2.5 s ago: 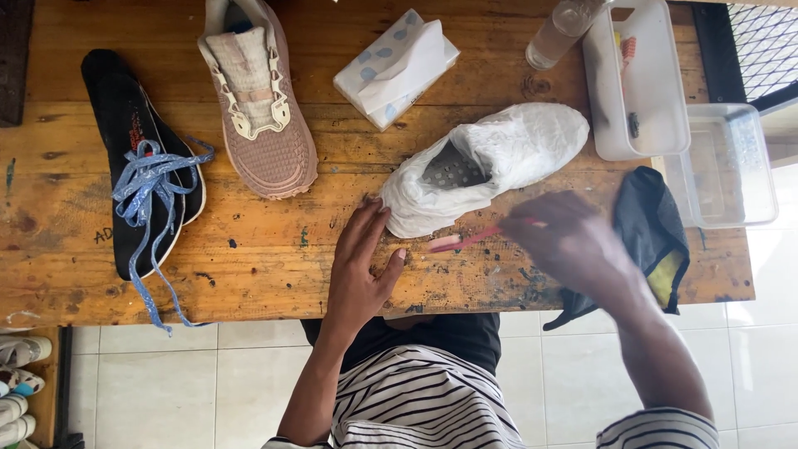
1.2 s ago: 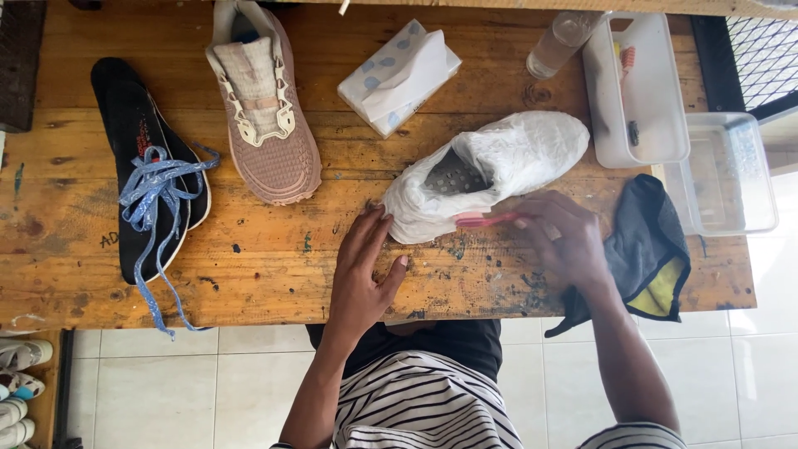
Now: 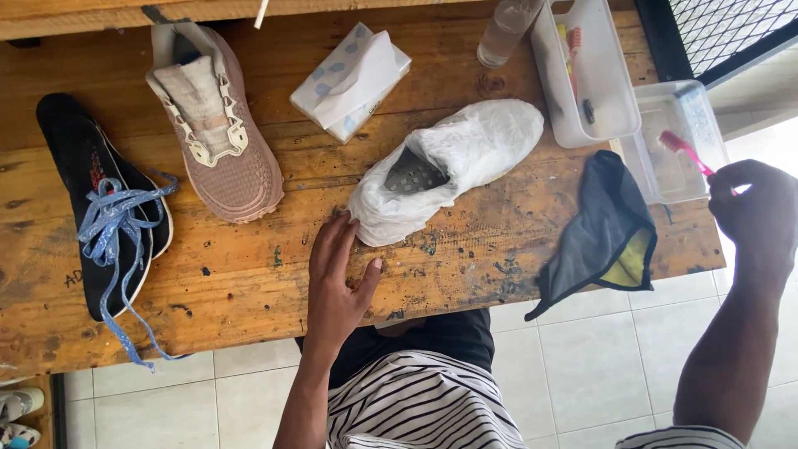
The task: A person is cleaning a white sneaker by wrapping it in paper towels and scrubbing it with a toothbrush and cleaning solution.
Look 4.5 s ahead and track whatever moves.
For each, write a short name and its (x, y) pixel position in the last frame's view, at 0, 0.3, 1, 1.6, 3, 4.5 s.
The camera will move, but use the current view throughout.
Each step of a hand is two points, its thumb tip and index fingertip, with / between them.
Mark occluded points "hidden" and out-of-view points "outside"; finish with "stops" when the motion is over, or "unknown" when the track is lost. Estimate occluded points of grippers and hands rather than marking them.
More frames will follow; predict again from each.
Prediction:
pink toothbrush: (698, 162) (700, 171) (477, 194) (471, 211) (484, 201) (478, 212)
right hand: (723, 182)/(708, 181) (716, 188)/(723, 187) (510, 184)/(500, 187) (495, 198)/(496, 205) (507, 193)/(509, 203) (499, 206)/(498, 203)

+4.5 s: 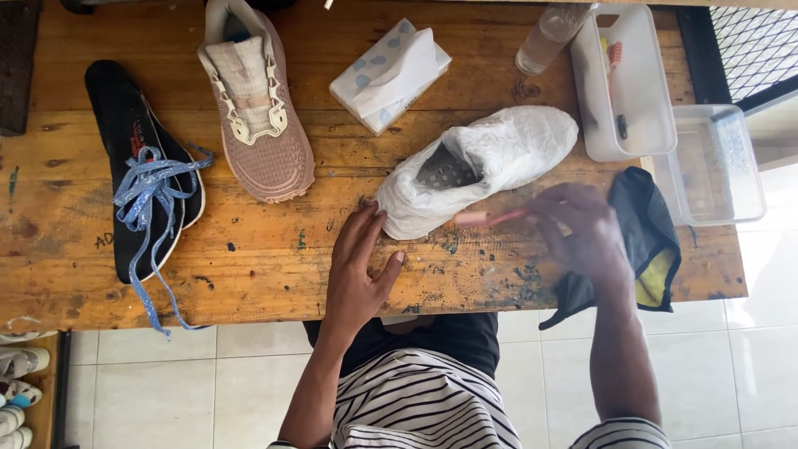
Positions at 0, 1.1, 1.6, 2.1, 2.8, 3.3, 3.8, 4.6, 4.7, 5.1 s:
pink toothbrush: (506, 217) (468, 271) (485, 276) (527, 255) (745, 171) (716, 182) (740, 171) (495, 234) (494, 229) (477, 245)
left hand: (401, 253)/(386, 213) (408, 277)/(416, 251) (417, 274)/(434, 254) (440, 272)/(447, 250) (457, 196)/(457, 161) (452, 253)/(454, 233) (552, 282)/(549, 231) (428, 235)/(428, 223) (426, 238)/(428, 225) (417, 234)/(420, 223)
right hand: (528, 213)/(527, 209) (498, 280)/(488, 279) (514, 278)/(506, 289) (544, 268)/(542, 270) (765, 199)/(758, 193) (730, 210)/(726, 204) (761, 200)/(751, 191) (518, 245)/(511, 239) (521, 240)/(510, 235) (503, 241)/(494, 247)

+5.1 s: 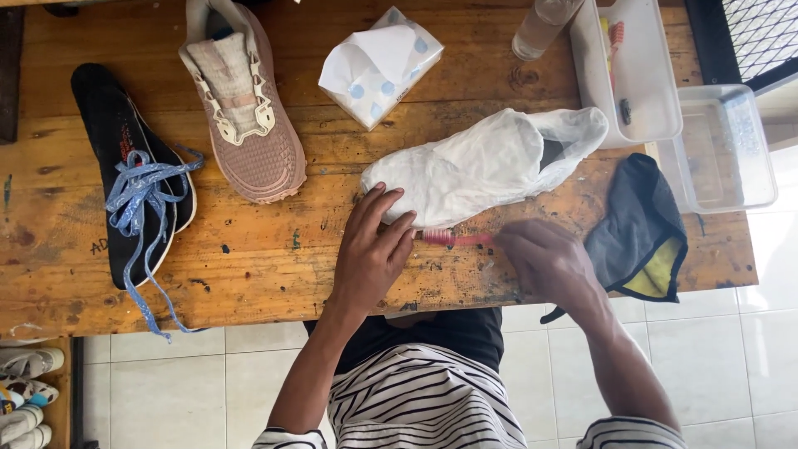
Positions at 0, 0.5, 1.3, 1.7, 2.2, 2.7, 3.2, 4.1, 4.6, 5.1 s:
white tissue-wrapped sneaker: (483, 166) (483, 168) (481, 168) (485, 167) (483, 167) (483, 171) (482, 170) (483, 137) (479, 124) (476, 116)
pink toothbrush: (474, 239) (441, 248) (432, 250) (463, 245) (479, 237) (603, 242) (574, 223) (734, 186) (747, 197) (493, 201)
left hand: (413, 229)/(415, 217) (375, 207)/(371, 173) (389, 228)/(373, 182) (387, 233)/(376, 183) (394, 232)/(376, 181) (401, 245)/(379, 199) (425, 254)/(379, 183) (438, 214)/(406, 123) (428, 192)/(408, 120) (426, 182)/(408, 118)
right hand: (500, 235)/(492, 241) (468, 254)/(460, 256) (458, 263)/(454, 268) (489, 249)/(481, 250) (501, 237)/(497, 233) (613, 258)/(614, 251) (597, 226)/(594, 223) (753, 203)/(748, 200) (760, 228)/(765, 210) (508, 204)/(501, 196)

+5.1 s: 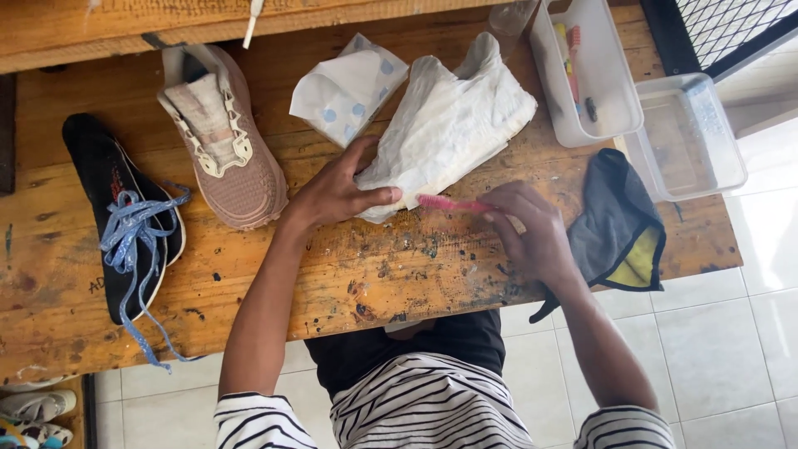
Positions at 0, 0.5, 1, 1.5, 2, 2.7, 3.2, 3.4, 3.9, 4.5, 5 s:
white tissue-wrapped sneaker: (446, 127) (442, 126) (442, 123) (440, 131) (434, 131) (444, 156) (450, 188) (439, 200) stops
pink toothbrush: (470, 206) (524, 178) (558, 155) (544, 136) (493, 178) (494, 218) (514, 225) (500, 219) (494, 234) (512, 239) (543, 300)
left hand: (403, 194)/(383, 135) (400, 191)/(381, 134) (397, 196)/(384, 134) (402, 208)/(383, 139) (408, 209)/(384, 139) (418, 233)/(385, 146) (459, 272)/(412, 185) (460, 291)/(407, 192) (459, 309)/(419, 219) (451, 297)/(432, 239) (451, 289)/(438, 252)
right hand: (485, 207)/(477, 200) (534, 178)/(531, 175) (599, 164)/(576, 155) (599, 125)/(559, 118) (512, 186)/(497, 183) (510, 217)/(494, 209) (534, 243)/(530, 229) (525, 232)/(518, 223) (529, 238)/(517, 239) (530, 246)/(532, 245) (573, 306)/(569, 300)

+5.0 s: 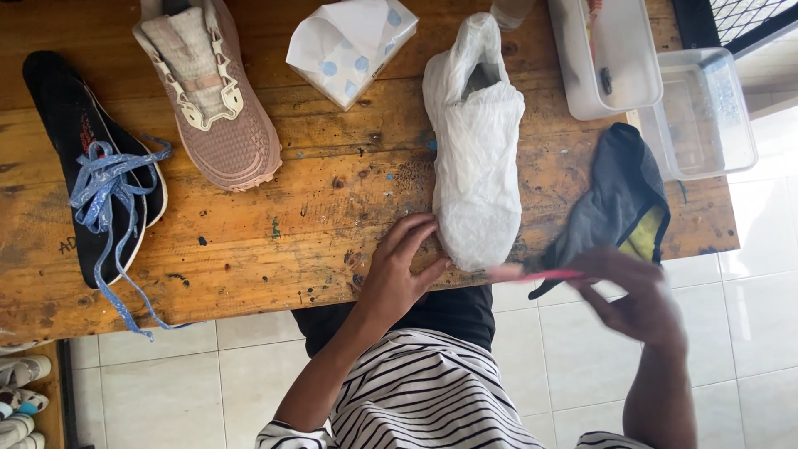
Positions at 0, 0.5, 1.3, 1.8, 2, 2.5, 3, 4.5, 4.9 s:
pink toothbrush: (546, 274) (621, 193) (616, 186) (617, 187) (618, 189) (628, 199) stops
white tissue sheet: (337, 29) (337, 29) (344, 27) (337, 20) (334, 44) (479, 201) (437, 206) (383, 307) (390, 304)
left hand: (452, 260)/(441, 221) (404, 208)/(399, 185) (308, 42)/(302, 36) (306, 36)/(309, 15) (310, 47)/(305, 23) (485, 225)/(487, 186) (409, 157)/(419, 154) (337, 346)/(331, 306) (352, 348)/(356, 322)
right hand: (574, 282)/(571, 275) (640, 215)/(634, 206) (624, 207)/(623, 186) (620, 206)/(625, 185) (595, 204)/(600, 193) (457, 226)/(471, 150) (467, 265)/(478, 174) (477, 287)/(445, 247) (492, 294)/(455, 231)

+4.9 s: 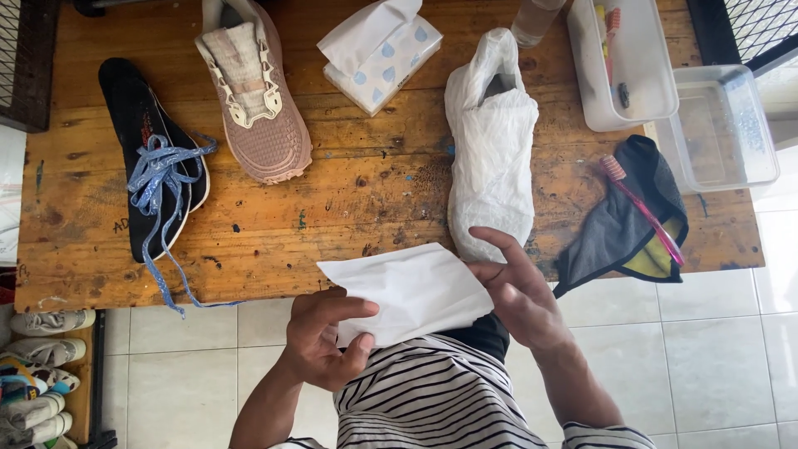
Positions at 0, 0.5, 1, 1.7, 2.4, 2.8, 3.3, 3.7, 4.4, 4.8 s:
white tissue sheet: (405, 294) (425, 267) (447, 277) (495, 210) (507, 246) (496, 233) (497, 173) (497, 184) (491, 211) (491, 210)
left hand: (367, 334)/(372, 309) (375, 302)/(372, 282) (399, 269)/(404, 262) (549, 161)/(546, 151) (458, 214)/(447, 184) (444, 203)/(439, 187) (536, 114)/(538, 95) (536, 126)/(546, 108) (538, 152)/(534, 153) (539, 135)/(537, 143)
right hand: (502, 288)/(471, 231) (483, 304)/(494, 246) (497, 285)/(500, 279) (519, 262)/(524, 258) (577, 222)/(581, 224) (558, 207)/(560, 209) (518, 229)/(525, 239) (522, 250)/(524, 263) (512, 270)/(507, 276) (513, 264)/(511, 273)

